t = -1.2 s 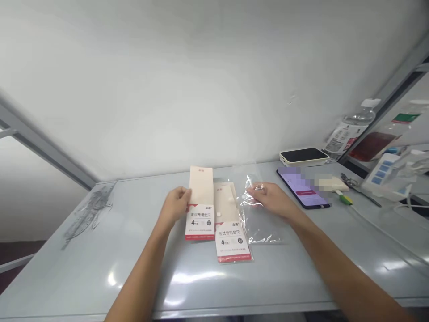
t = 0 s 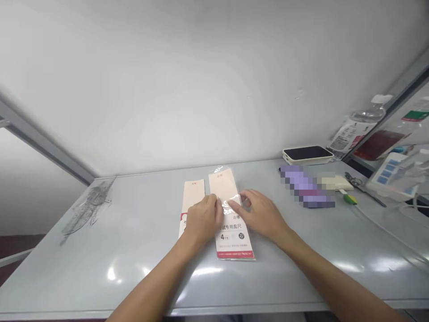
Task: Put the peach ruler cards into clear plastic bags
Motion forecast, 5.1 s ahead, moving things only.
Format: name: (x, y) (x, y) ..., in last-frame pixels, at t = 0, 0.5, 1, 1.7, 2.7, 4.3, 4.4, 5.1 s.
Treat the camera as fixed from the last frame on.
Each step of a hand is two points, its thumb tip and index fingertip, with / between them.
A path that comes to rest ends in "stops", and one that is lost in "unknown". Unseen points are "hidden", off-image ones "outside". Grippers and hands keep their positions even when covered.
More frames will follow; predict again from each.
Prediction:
peach ruler card: (230, 215) (238, 210) (236, 216) (236, 218) stops
clear plastic bag: (231, 213) (239, 208) (237, 214) (236, 217) (236, 217) (234, 217) (235, 217) (231, 216)
left hand: (218, 204)/(216, 212) (225, 208)/(228, 203) (225, 212)/(226, 217) (225, 213)/(226, 221) (224, 213)/(226, 222) (226, 212)/(227, 225) stops
right hand: (233, 203)/(237, 204) (233, 207)/(231, 217) (234, 212)/(235, 223) (233, 214)/(247, 226) (233, 214)/(243, 227) (234, 215)/(245, 229) stops

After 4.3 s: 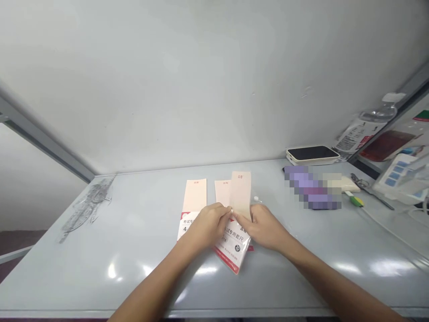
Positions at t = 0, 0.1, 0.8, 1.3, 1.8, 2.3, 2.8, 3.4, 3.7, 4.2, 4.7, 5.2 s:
peach ruler card: (238, 221) (238, 221) (237, 222) (238, 220) (239, 217) (242, 210) (230, 201) (198, 210) (196, 200) (195, 202) (193, 206) (193, 206)
peach ruler card: (223, 192) (223, 192) (223, 192) (223, 192) (223, 192) (223, 192) (223, 192) (223, 192) (223, 192) (229, 211) (238, 210) (238, 212)
clear plastic bag: (239, 219) (239, 219) (236, 219) (238, 218) (239, 215) (244, 208) (247, 201) (263, 200) (265, 197) stops
clear plastic bag: (223, 191) (223, 191) (223, 191) (223, 191) (223, 191) (223, 191) (223, 191) (223, 191) (223, 191) (230, 211) (238, 208) (239, 211)
left hand: (228, 212)/(230, 226) (228, 212)/(230, 226) (226, 215)/(227, 228) (228, 218)/(230, 226) (228, 213)/(230, 214) (219, 203)/(225, 201) (216, 192)/(214, 203) (187, 200)/(186, 205) (226, 206)/(211, 204) (217, 206)/(215, 213) (231, 208)/(224, 207) (225, 207)/(223, 216)
right hand: (237, 216)/(247, 230) (237, 216)/(249, 229) (236, 217)/(251, 229) (237, 217)/(251, 229) (234, 213)/(239, 229) (238, 208)/(228, 206) (246, 199)/(240, 198) (255, 193)/(266, 175) (258, 191)/(263, 175) (240, 202)/(238, 188) (233, 208)/(235, 219) (235, 207)/(246, 221)

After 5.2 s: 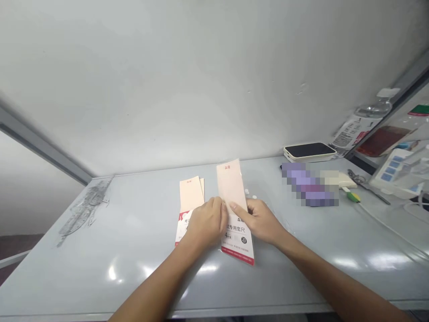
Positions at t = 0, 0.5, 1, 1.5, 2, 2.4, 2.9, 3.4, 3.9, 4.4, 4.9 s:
peach ruler card: (235, 212) (239, 213) (243, 215) (243, 214) (241, 217) (243, 214) (244, 214) (239, 217) (244, 214) (241, 216) (240, 214)
clear plastic bag: (235, 210) (239, 211) (243, 213) (243, 212) (241, 216) (243, 212) (244, 212) (239, 215) (244, 212) (241, 215) (240, 212)
left hand: (222, 206)/(221, 215) (225, 211)/(224, 218) (227, 212)/(224, 224) (227, 215)/(224, 225) (228, 215)/(226, 223) (228, 211)/(226, 219) (227, 212)/(226, 220) (226, 217)/(226, 223) (228, 210)/(226, 220) (226, 212)/(224, 222) (225, 208)/(224, 221)
right hand: (232, 207)/(243, 220) (234, 208)/(246, 221) (236, 208)/(252, 222) (237, 208)/(254, 219) (234, 210)/(248, 226) (237, 204)/(247, 224) (237, 205)/(242, 224) (233, 212)/(244, 228) (239, 202)/(243, 223) (234, 208)/(245, 227) (234, 207)/(245, 226)

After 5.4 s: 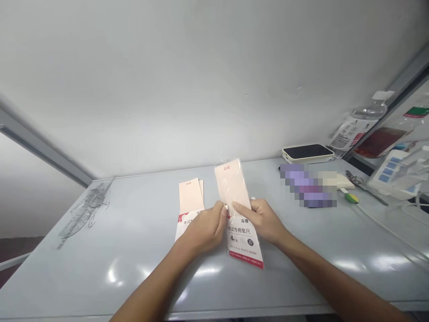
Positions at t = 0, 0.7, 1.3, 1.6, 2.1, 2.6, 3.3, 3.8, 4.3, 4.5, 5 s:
peach ruler card: (238, 213) (238, 215) (236, 217) (237, 217) (236, 217) (236, 212) (235, 207) (207, 200) (197, 214) stops
clear plastic bag: (238, 211) (238, 213) (236, 215) (237, 215) (236, 216) (236, 211) (236, 205) (244, 192) (263, 205) stops
left hand: (226, 211)/(225, 222) (225, 213)/(225, 222) (225, 213)/(225, 223) (225, 212)/(224, 224) (226, 212)/(225, 221) (223, 208)/(223, 218) (218, 199)/(222, 202) (197, 187)/(197, 199) (190, 199)/(193, 200) (201, 204)/(204, 209) (203, 207)/(206, 211)
right hand: (234, 206)/(241, 225) (234, 208)/(245, 226) (232, 209)/(243, 227) (232, 211)/(242, 228) (232, 211)/(244, 228) (233, 206)/(238, 224) (236, 202)/(232, 213) (247, 189)/(244, 194) (255, 193)/(262, 190) (252, 191)/(255, 180) (243, 197)/(238, 201)

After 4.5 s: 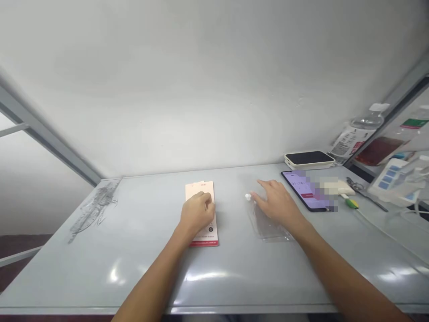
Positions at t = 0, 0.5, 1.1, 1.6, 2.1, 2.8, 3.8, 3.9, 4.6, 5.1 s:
peach ruler card: (202, 214) (202, 214) (202, 214) (202, 214) (203, 207) (197, 203) (248, 214) (243, 211) (225, 202) (211, 193)
clear plastic bag: (266, 207) (266, 207) (266, 207) (266, 207) (266, 204) (268, 202) (247, 185) (253, 185) (252, 206) (245, 204)
left hand: (207, 204)/(209, 209) (209, 206)/(212, 210) (213, 199)/(205, 205) (209, 210)/(191, 209) (205, 202)/(197, 202) (195, 198)/(191, 194) (238, 218)/(223, 227) (234, 213)/(219, 222) (223, 196)/(220, 193) (208, 189)/(204, 191)
right hand: (255, 193)/(258, 183) (247, 197)/(242, 202) (248, 199)/(252, 199) (256, 201)/(270, 203) (258, 201)/(268, 188) (267, 197)/(271, 183) (245, 213)/(248, 211) (248, 209)/(248, 207) (241, 208)/(240, 204) (234, 213)/(232, 203)

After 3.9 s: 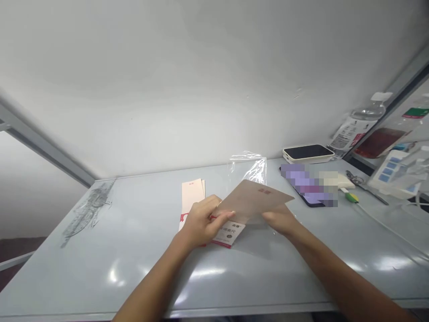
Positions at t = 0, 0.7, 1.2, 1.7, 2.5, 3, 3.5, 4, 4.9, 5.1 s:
peach ruler card: (240, 211) (221, 201) (206, 193) (191, 186) (195, 187) (219, 198) (225, 204) (226, 209) (234, 211) (237, 217)
clear plastic bag: (249, 183) (249, 206) (242, 204) (239, 212) (238, 210) (244, 208) (247, 208) (250, 210) (249, 212) (247, 216)
left hand: (231, 213)/(215, 223) (219, 196)/(216, 192) (203, 189)/(199, 190) (189, 185)/(185, 188) (193, 186)/(189, 191) (216, 193)/(215, 188) (223, 199)/(223, 201) (225, 206)/(225, 212) (222, 197)/(226, 196) (226, 204)/(219, 217)
right hand: (245, 207)/(246, 206) (238, 208)/(238, 203) (231, 213)/(229, 202) (228, 217)/(225, 205) (228, 213)/(223, 199) (235, 200)/(228, 192) (237, 196)/(234, 191) (239, 194)/(237, 189) (242, 193)/(236, 189) (244, 192)/(236, 189)

